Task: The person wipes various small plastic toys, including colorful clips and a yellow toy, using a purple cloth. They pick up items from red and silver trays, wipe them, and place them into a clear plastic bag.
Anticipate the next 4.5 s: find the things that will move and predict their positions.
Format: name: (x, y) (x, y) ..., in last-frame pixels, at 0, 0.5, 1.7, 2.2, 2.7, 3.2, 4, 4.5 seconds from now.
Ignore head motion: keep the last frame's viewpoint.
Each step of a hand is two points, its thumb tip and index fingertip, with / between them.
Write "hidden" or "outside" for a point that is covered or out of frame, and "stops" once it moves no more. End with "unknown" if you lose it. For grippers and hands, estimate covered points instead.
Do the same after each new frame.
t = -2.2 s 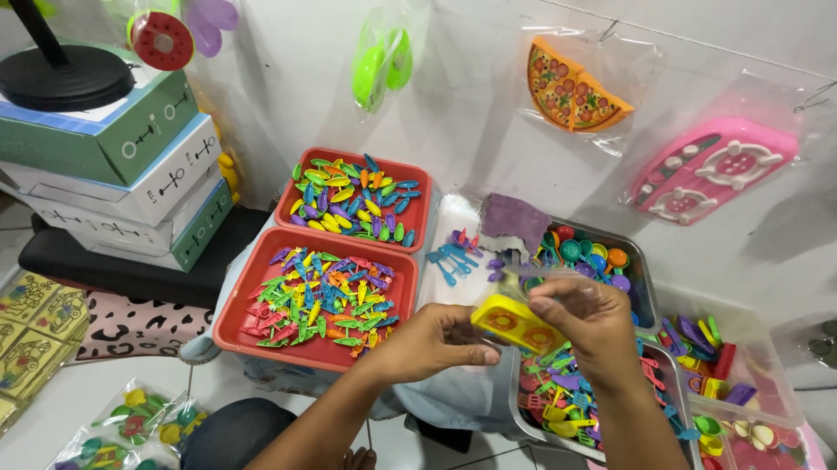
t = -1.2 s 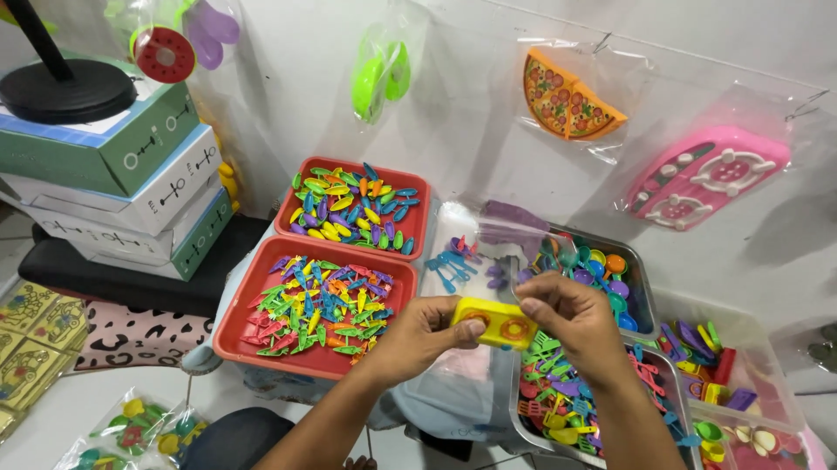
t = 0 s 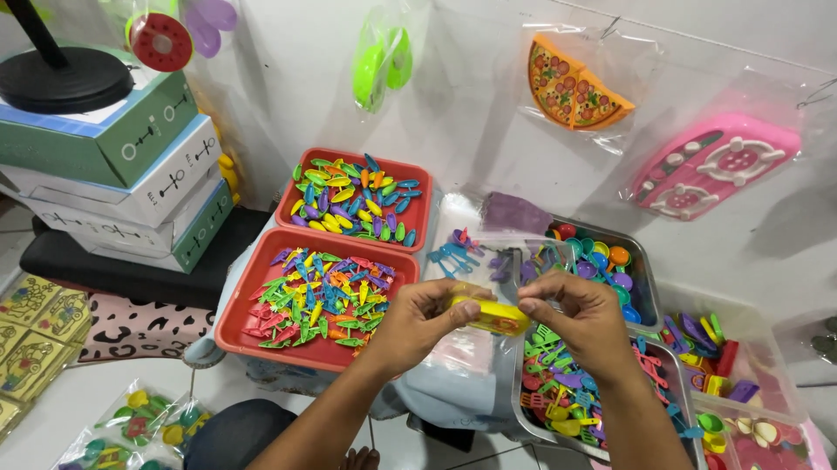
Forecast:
yellow toy stove: (489, 316) (480, 336) (463, 335) (440, 400) stops
clear plastic bag: (497, 282) (492, 283) (487, 257) (455, 334) (451, 340) (446, 334) (448, 332) (449, 343)
bunch of blue toy utensils: (452, 258) (452, 258) (452, 258) (452, 258) (452, 258) (456, 261) (540, 271) (484, 304)
left hand: (477, 309)/(486, 293) (473, 305)/(476, 306) (465, 300)/(470, 293) (453, 293)/(464, 286) (449, 293)/(458, 287) (438, 286)/(448, 279) (454, 286)/(464, 280) (470, 307)/(474, 292)
right hand: (520, 306)/(522, 295) (516, 312)/(517, 310) (483, 354)/(478, 327) (471, 395)/(463, 379) (503, 291)/(503, 278) (475, 277)/(474, 262) (560, 284)/(566, 261) (500, 300)/(503, 268)

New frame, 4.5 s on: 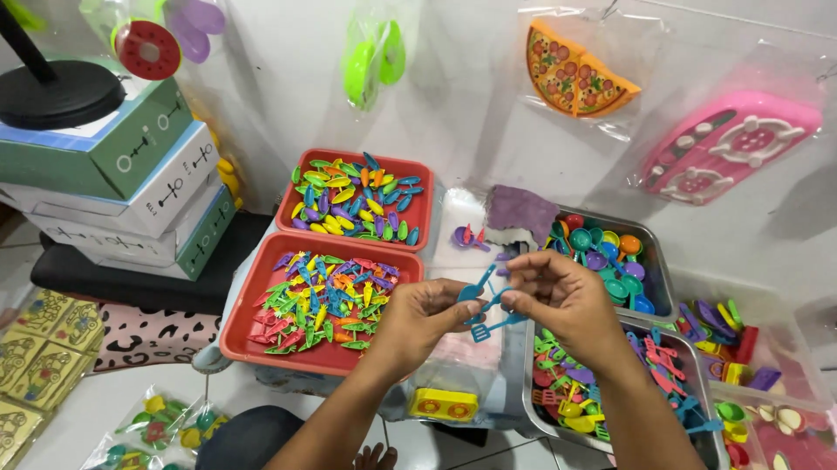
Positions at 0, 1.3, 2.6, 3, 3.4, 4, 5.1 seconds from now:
yellow toy stove: (443, 405) (452, 402) (454, 403) (453, 396) (475, 365) (474, 348) (481, 334)
clear plastic bag: (456, 343) (467, 346) (469, 339) (472, 332) (499, 311) (519, 268) (503, 278)
bunch of blue toy utensils: (487, 305) (529, 290) (511, 314) (491, 309) (524, 290) (514, 301) (497, 286)
left hand: (477, 306)/(481, 291) (489, 331)/(493, 298) (494, 336)/(500, 317) (486, 321)/(489, 295) (498, 358)/(501, 314) (489, 326)/(495, 306) (488, 346)/(486, 323)
right hand: (507, 298)/(509, 265) (538, 290)/(540, 277) (511, 311)/(506, 288) (501, 324)/(504, 274) (550, 291)/(555, 280) (527, 296)/(529, 266) (506, 303)/(515, 293)

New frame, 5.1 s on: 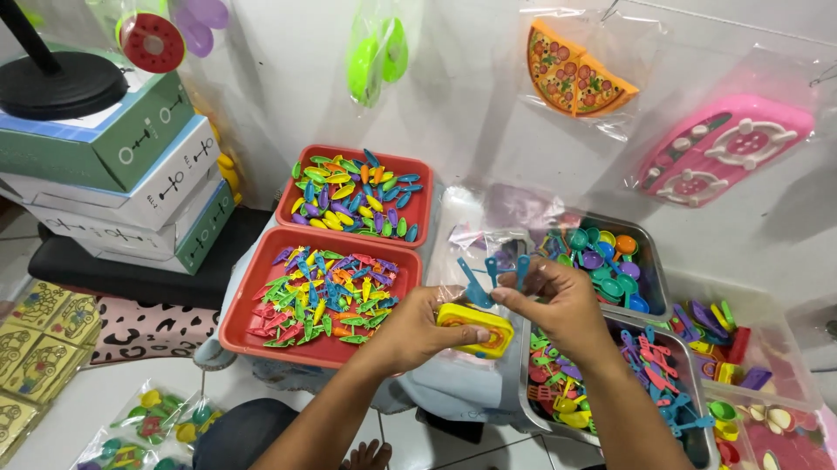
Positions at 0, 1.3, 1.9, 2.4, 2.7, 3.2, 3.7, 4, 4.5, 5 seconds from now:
yellow toy stove: (475, 330) (488, 321) (489, 325) (490, 324) (484, 319) (479, 318) (475, 322) stops
clear plastic bag: (497, 274) (515, 283) (517, 291) (515, 289) (512, 281) (511, 281) (510, 284) (505, 279) (504, 281) (503, 287)
bunch of blue toy utensils: (492, 281) (522, 284) (522, 282) (520, 285) (508, 284) (503, 282) (493, 289) (493, 284) stops
left hand: (482, 342)/(479, 319) (485, 346)/(489, 330) (488, 352)/(495, 334) (488, 351)/(494, 333) (482, 341)/(486, 319) stops
right hand: (500, 299)/(509, 289) (497, 284)/(506, 272) (494, 279)/(505, 275) (489, 285)/(502, 283) (513, 276)/(500, 268) (521, 281)/(524, 266) (510, 285)/(517, 270) (527, 279)/(524, 255) (531, 288)/(533, 266) (524, 286)/(534, 267)

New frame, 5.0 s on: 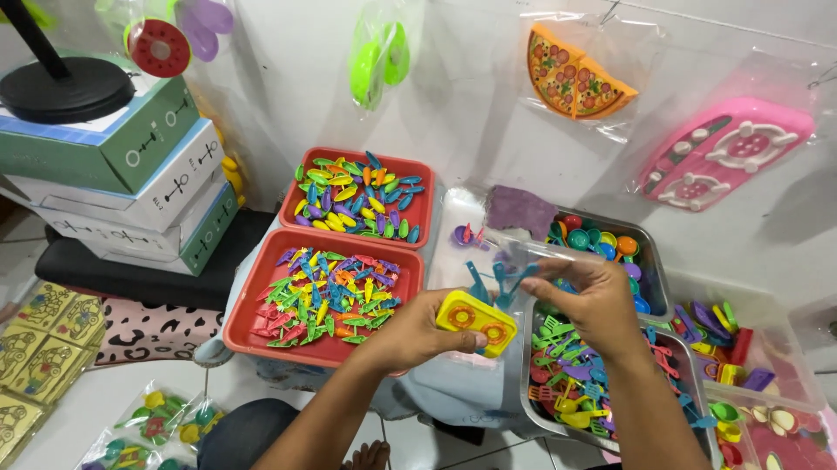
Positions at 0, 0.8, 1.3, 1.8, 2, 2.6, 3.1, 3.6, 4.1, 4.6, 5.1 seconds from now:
right hand: (526, 288)/(536, 269) (510, 308)/(515, 292) (531, 276)/(525, 264) (529, 285)/(531, 269) (534, 284)/(536, 262) (539, 291)/(538, 254) (537, 285)/(537, 265) (503, 293)/(509, 281) (500, 293)/(505, 280) (502, 297)/(505, 289) (510, 309)/(510, 291)

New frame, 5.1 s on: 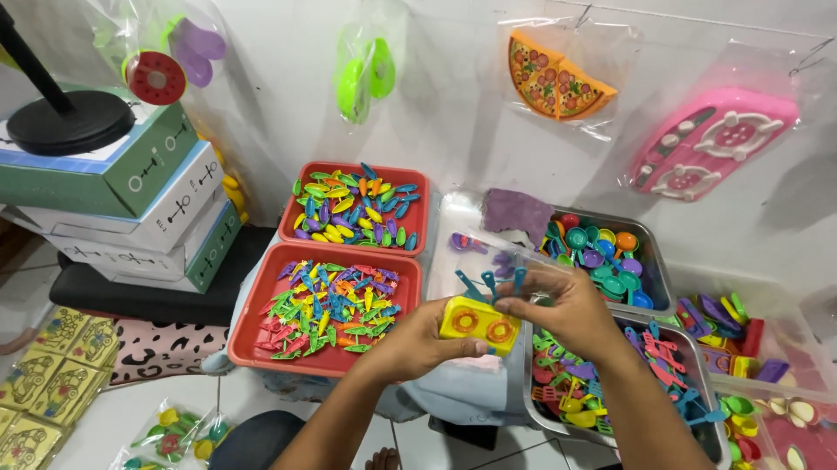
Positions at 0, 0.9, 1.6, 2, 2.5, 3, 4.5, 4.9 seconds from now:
right hand: (501, 311)/(501, 292) (495, 298)/(498, 284) (533, 272)/(529, 260) (517, 294)/(519, 277) (528, 286)/(528, 267) (520, 291)/(523, 279) (514, 292)/(512, 278) (501, 306)/(499, 298)

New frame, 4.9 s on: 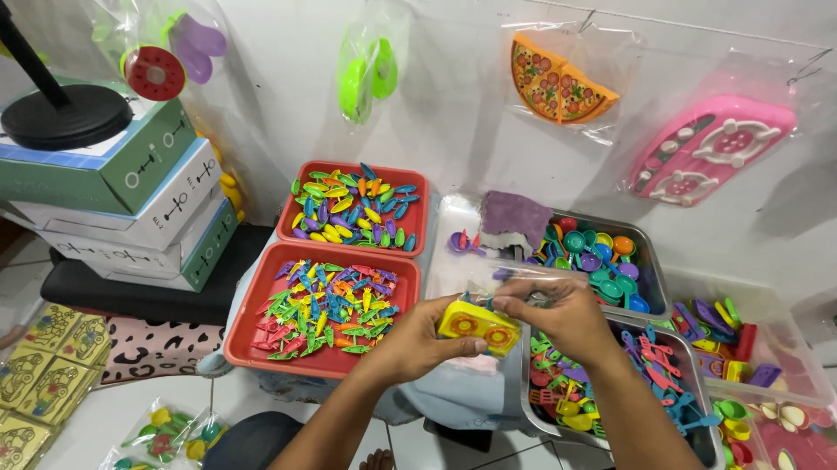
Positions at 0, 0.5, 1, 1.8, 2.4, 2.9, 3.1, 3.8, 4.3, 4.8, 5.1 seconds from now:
yellow toy stove: (479, 326) (477, 328) (473, 315) (452, 394) (451, 394) (445, 395) (446, 392) (450, 392) (451, 396) (460, 401) (455, 402)
clear plastic bag: (504, 302) (509, 298) (500, 278) (452, 331) (447, 327) (438, 327) (440, 323) (446, 325) (447, 327) (459, 339) (461, 348)
bunch of blue toy utensils: (484, 300) (490, 302) (486, 290) (452, 374) (450, 373) (445, 373) (445, 370) (449, 371) (450, 373) (460, 380) (455, 384)
small pink toy pieces: (468, 242) (468, 242) (468, 242) (468, 242) (468, 242) (468, 242) (468, 242) (463, 255) (490, 251) (480, 282) (487, 294)
left hand: (480, 355)/(484, 319) (481, 347)/(486, 313) (476, 330)/(483, 298) (452, 298)/(465, 283) (439, 282)/(441, 265) (438, 281)/(443, 265) (437, 281)/(443, 266) (441, 285)/(446, 269) (434, 279)/(443, 267) (469, 298)/(472, 284) (483, 308)/(483, 293)
right hand: (501, 309)/(499, 300) (495, 309)/(493, 298) (512, 296)/(509, 284) (480, 364)/(466, 361) (497, 271)/(498, 265) (482, 243)/(472, 248) (484, 257)/(472, 255) (483, 263)/(475, 255) (503, 258)/(504, 250) (493, 300)/(491, 286) (498, 308)/(495, 289)

